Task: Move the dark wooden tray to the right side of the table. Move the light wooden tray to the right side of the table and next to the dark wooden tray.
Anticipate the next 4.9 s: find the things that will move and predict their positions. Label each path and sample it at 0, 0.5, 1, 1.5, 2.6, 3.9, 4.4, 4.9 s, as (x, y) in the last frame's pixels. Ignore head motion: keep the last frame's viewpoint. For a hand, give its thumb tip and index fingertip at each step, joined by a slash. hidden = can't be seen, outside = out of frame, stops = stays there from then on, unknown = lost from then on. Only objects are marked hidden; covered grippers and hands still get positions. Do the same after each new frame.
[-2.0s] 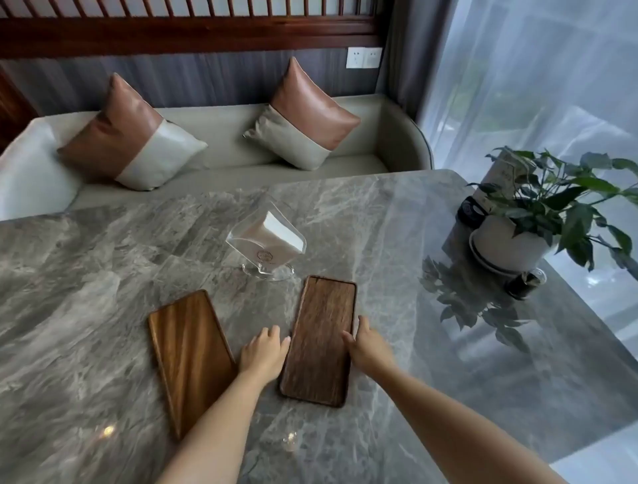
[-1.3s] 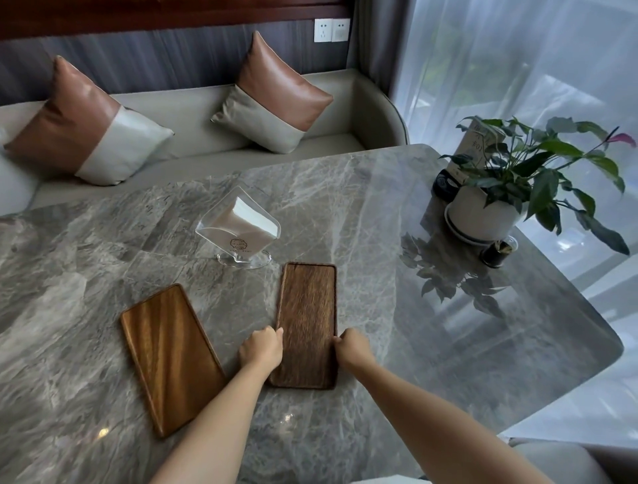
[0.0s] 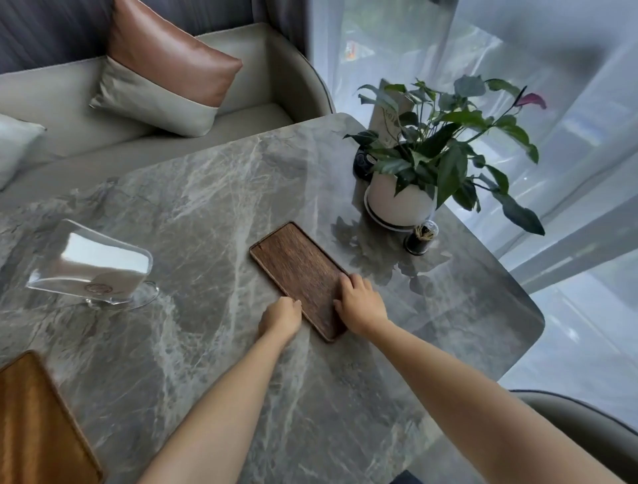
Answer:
dark wooden tray: (303, 279) (316, 266) (333, 240) (346, 229) (352, 231) stops
light wooden tray: (38, 434) (38, 434) (38, 434) (38, 434) (38, 434) (50, 439) (54, 439) (46, 421)
left hand: (295, 300)/(290, 314) (325, 293)/(299, 250) (344, 266)/(319, 226) (355, 254)/(333, 213) (258, 271)/(237, 239) outside outside outside
right hand: (336, 298)/(342, 273) (326, 319)/(360, 271) (346, 287)/(374, 245) (356, 273)/(385, 237) (282, 272)/(305, 227) (90, 463)/(116, 441) (108, 462)/(110, 470) (117, 416)/(117, 438)

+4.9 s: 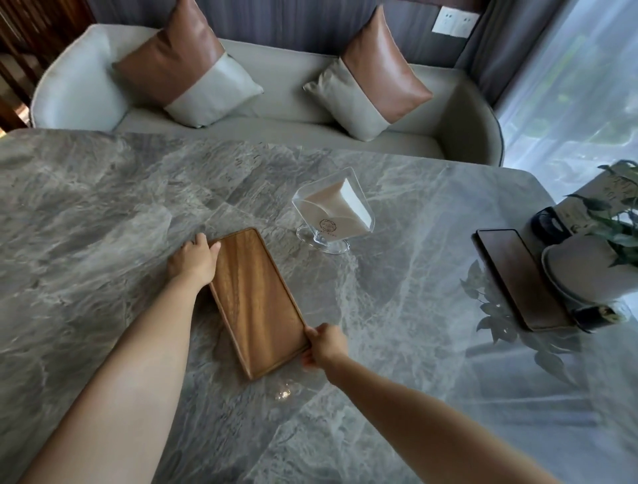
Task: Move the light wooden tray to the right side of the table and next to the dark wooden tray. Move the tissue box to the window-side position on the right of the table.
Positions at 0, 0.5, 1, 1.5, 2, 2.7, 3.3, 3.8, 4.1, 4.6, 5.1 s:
light wooden tray: (257, 301) (333, 292) (432, 317) (481, 304) (479, 294) (477, 285) (484, 283) (477, 274) stops
left hand: (214, 241)/(197, 245) (269, 241)/(250, 251) (369, 270)/(349, 277) (434, 249)/(409, 249) (452, 238)/(427, 234) (455, 233)/(431, 227) (461, 230)/(438, 222) (457, 184)/(453, 145) (364, 183)/(343, 132) (315, 224)/(314, 165) (320, 222)/(318, 195)
right hand: (309, 325)/(308, 342) (386, 298)/(396, 311) (491, 324)/(497, 335) (531, 328)/(547, 338) (520, 331)/(526, 340) (516, 324)/(521, 337) (528, 311)/(530, 332) (484, 222)/(515, 208) (395, 201)/(430, 165) (339, 225)/(368, 180) (354, 225)/(368, 188)

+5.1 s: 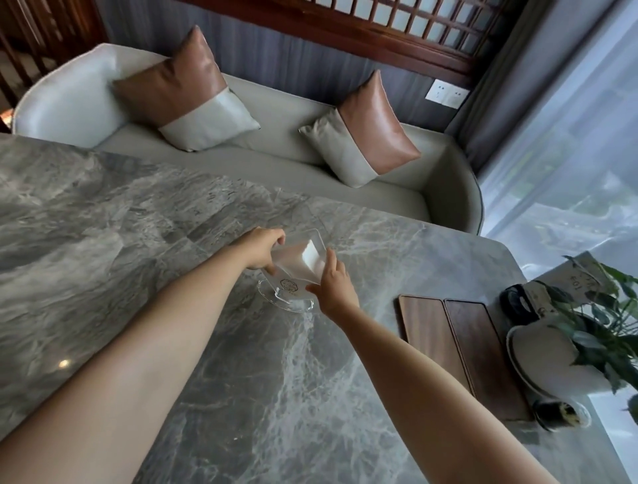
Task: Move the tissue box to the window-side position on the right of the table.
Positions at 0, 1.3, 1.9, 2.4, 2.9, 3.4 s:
clear acrylic tissue holder: (296, 268) outside outside outside outside outside
left hand: (275, 276)/(280, 245) outside outside outside outside outside
right hand: (309, 285)/(331, 246) outside outside outside outside outside

